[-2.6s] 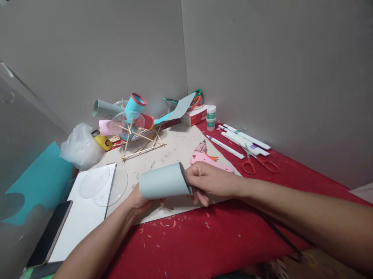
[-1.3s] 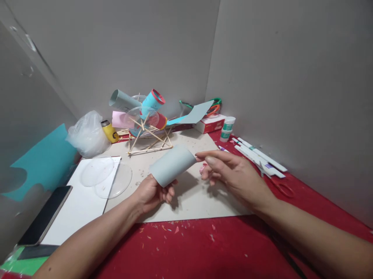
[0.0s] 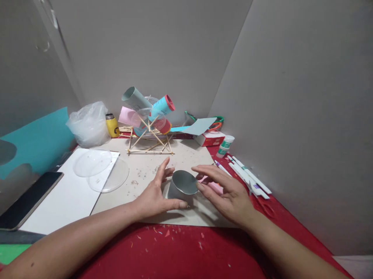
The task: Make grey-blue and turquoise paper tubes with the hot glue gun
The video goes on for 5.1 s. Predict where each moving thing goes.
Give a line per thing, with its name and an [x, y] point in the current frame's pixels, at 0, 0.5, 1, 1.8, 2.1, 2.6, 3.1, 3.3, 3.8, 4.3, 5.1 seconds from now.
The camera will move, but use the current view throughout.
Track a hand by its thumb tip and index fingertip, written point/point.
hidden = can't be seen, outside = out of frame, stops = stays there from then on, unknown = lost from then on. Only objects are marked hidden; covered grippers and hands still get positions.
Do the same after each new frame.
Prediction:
grey-blue paper tube: [183, 188] [183, 191] [186, 193] [186, 189] [201, 173] [187, 194] [188, 211] [194, 240] [203, 246] [177, 171] [183, 173]
left hand: [188, 207]/[167, 158] [188, 213]/[173, 163] [181, 208]/[176, 165] [180, 204]/[181, 171] [161, 163]/[155, 150] [167, 165]/[169, 178] [174, 173]/[177, 173] [192, 206]/[198, 198] [202, 227]/[187, 221] [165, 165]/[159, 169] [172, 170]/[170, 169]
right hand: [199, 184]/[192, 170] [196, 183]/[187, 173] [202, 176]/[194, 169] [195, 185]/[203, 200] [210, 178]/[208, 186] [212, 186]/[197, 181] [202, 194]/[193, 196] [197, 207]/[192, 210] [197, 200]/[183, 185] [202, 168]/[197, 171] [197, 175]/[200, 181]

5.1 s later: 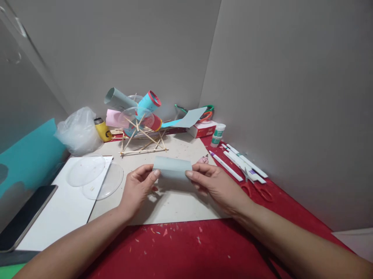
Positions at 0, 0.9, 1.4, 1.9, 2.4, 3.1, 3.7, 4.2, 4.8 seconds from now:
grey-blue paper tube: [173, 172] [164, 171] [160, 174] [162, 177] [166, 177] [164, 177] [163, 174] stops
pink hot glue gun: [203, 162] [205, 172] [264, 160] [191, 185] [192, 192] [194, 193] [203, 189] [211, 186] [205, 187]
left hand: [160, 171]/[161, 169] [156, 170]/[163, 172] [156, 174]/[156, 185] [155, 172]/[158, 190] [157, 172]/[168, 190] [154, 170]/[165, 191] [153, 170]/[168, 188] [153, 169]/[158, 190] [154, 170]/[156, 191]
right hand: [185, 172]/[191, 178] [212, 189]/[208, 170] [238, 176]/[235, 170] [186, 196]/[171, 187] [188, 202]/[172, 188] [189, 202]/[174, 191] [198, 199]/[180, 184] [206, 196]/[188, 181] [199, 197]/[186, 188]

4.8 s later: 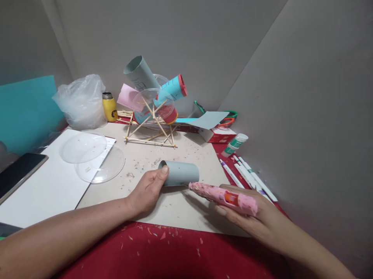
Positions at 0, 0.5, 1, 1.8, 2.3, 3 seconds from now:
grey-blue paper tube: [179, 174] [181, 176] [182, 176] [178, 171] [183, 182] [183, 182]
pink hot glue gun: [224, 198] [210, 199] [211, 198] [238, 183] [255, 177] [214, 205]
left hand: [169, 166]/[165, 189] [170, 167]/[171, 190] [170, 166]/[173, 193] [173, 168]/[179, 172] [159, 156]/[153, 142] [215, 230]/[198, 242]
right hand: [214, 207]/[198, 193] [202, 208]/[187, 197] [201, 206]/[185, 195] [238, 183]/[224, 197] [233, 189]/[232, 185] [209, 209]/[212, 206]

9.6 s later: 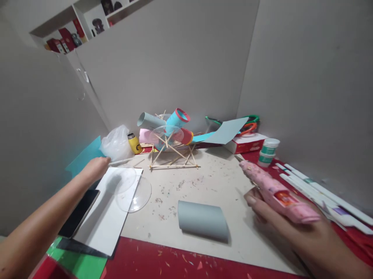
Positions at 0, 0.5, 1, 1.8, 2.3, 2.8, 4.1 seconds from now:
pink hot glue gun: [275, 194] [284, 190] [351, 179] hidden outside outside [306, 172]
translucent hot glue stick: [121, 161] [162, 174] [277, 185] [334, 171] outside [319, 193] [294, 250]
small turquoise paper sheet: [203, 137] [203, 137] [203, 137] [203, 137] [224, 125] [228, 131] [208, 135]
flat grey-blue paper sheet: [226, 131] [226, 131] [226, 131] [226, 131] [241, 120] [236, 131] [267, 133]
rubber band: [139, 163] [153, 185] [229, 200] [227, 174] [226, 164] stops
left hand: [109, 166]/[109, 168] [135, 201]/[132, 205] [206, 213]/[206, 206] [210, 159]/[207, 157] [220, 132]/[215, 127] [228, 141]/[224, 128] [311, 258]/[309, 271]
right hand: [248, 197]/[248, 194] [250, 192]/[243, 193] [296, 174]/[286, 176] outside outside outside [278, 181]/[288, 177]

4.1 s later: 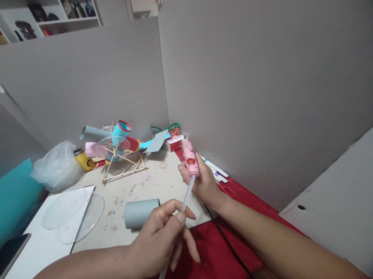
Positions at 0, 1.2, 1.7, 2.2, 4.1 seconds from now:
pink hot glue gun: [190, 158] [208, 149] [201, 152] [203, 149] [200, 163]
translucent hot glue stick: [183, 209] [234, 201] [220, 193] [231, 202] [193, 227]
small turquoise paper sheet: [147, 144] [147, 144] [162, 133] [160, 127] [175, 155]
left hand: [186, 209]/[192, 219] [166, 156]/[164, 153] [160, 140]/[157, 136] [150, 127]/[149, 126] [203, 213]/[208, 234]
right hand: [180, 168]/[185, 163] [192, 152]/[197, 163] [187, 156]/[190, 163] [189, 155]/[193, 162] [193, 167]/[192, 162]

